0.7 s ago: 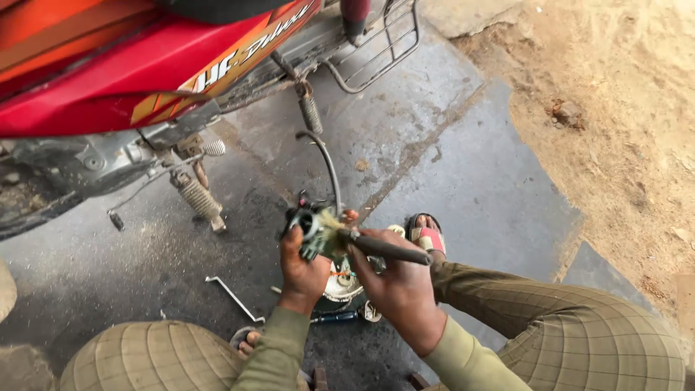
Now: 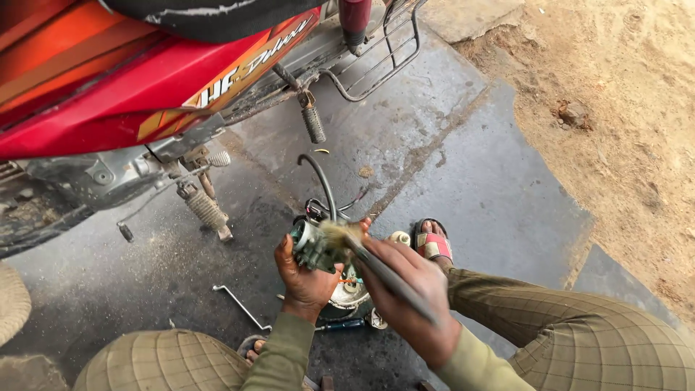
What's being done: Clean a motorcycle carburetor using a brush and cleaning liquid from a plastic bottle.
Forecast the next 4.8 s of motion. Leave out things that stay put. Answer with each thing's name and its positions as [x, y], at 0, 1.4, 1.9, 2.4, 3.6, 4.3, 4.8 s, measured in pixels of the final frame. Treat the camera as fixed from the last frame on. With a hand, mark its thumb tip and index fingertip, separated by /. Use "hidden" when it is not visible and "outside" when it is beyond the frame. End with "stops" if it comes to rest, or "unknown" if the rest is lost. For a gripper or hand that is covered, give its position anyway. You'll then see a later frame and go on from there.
metal carburetor with black hose: [320, 244] [338, 234] [309, 233] [318, 232] [330, 234] [378, 239] [367, 248]
paintbrush with dark handle: [380, 269] hidden [445, 211] [392, 224] [379, 217] [415, 205] [403, 205]
left hand: [283, 236]/[348, 221] [304, 257]/[343, 220] [277, 227]/[334, 225] [286, 222]/[349, 217] [297, 226]/[343, 216] [400, 267]/[374, 224] [339, 234]/[360, 224]
right hand: [356, 267]/[360, 243] [351, 266]/[353, 262] [416, 219]/[419, 203] [375, 238]/[383, 222] [368, 227]/[372, 220] [418, 200]/[394, 198] [407, 204]/[384, 206]

